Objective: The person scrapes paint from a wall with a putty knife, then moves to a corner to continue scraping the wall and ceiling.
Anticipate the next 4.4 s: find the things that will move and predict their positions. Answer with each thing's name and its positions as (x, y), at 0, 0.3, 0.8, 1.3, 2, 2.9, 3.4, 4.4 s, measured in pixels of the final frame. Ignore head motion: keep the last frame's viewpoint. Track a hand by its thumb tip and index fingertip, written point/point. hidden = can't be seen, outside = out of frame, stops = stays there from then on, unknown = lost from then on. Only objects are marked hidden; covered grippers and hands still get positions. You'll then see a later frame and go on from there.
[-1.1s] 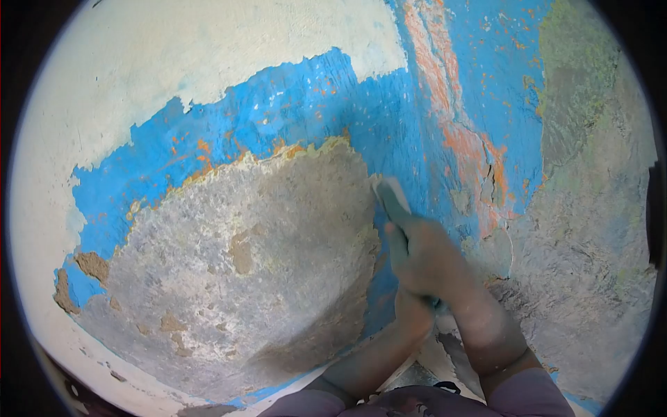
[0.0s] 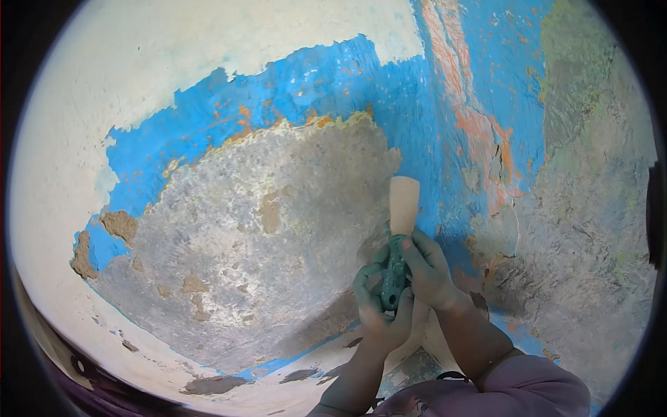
putty knife with green handle: (399, 242) (406, 236) (424, 203) (424, 195) (430, 193) (421, 188) (422, 191) (431, 191)
left hand: (404, 290)/(382, 266) (414, 293)/(408, 275) (413, 193)/(438, 193) (426, 191)/(431, 170) (436, 189)/(437, 170) (429, 187)/(427, 175) (432, 194)/(428, 177) (442, 186)/(437, 174)
right hand: (401, 243)/(387, 240) (401, 274)/(390, 266) (430, 236)/(425, 221) (440, 237)/(437, 215) (448, 228)/(446, 218) (439, 227)/(440, 214) (441, 236)/(441, 225) (452, 230)/(448, 219)

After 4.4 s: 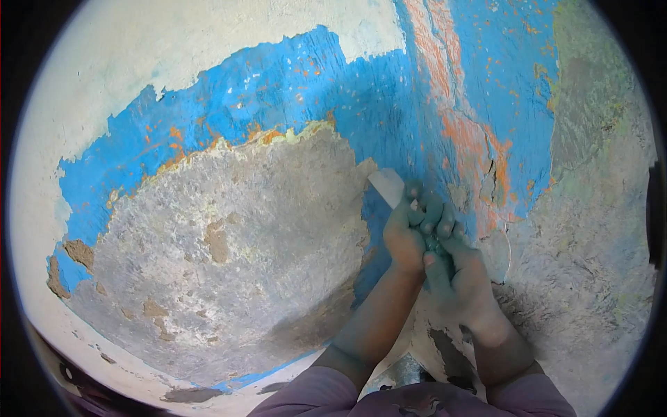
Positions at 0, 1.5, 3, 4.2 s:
putty knife with green handle: (407, 214) (402, 203) (387, 192) (389, 196)
left hand: (421, 209)/(416, 193) (412, 202)/(410, 184) (394, 191)/(395, 166) (397, 197)/(405, 168)
right hand: (430, 261)/(427, 246) (422, 255)/(422, 238) (407, 255)/(410, 238) (412, 253)/(413, 230)

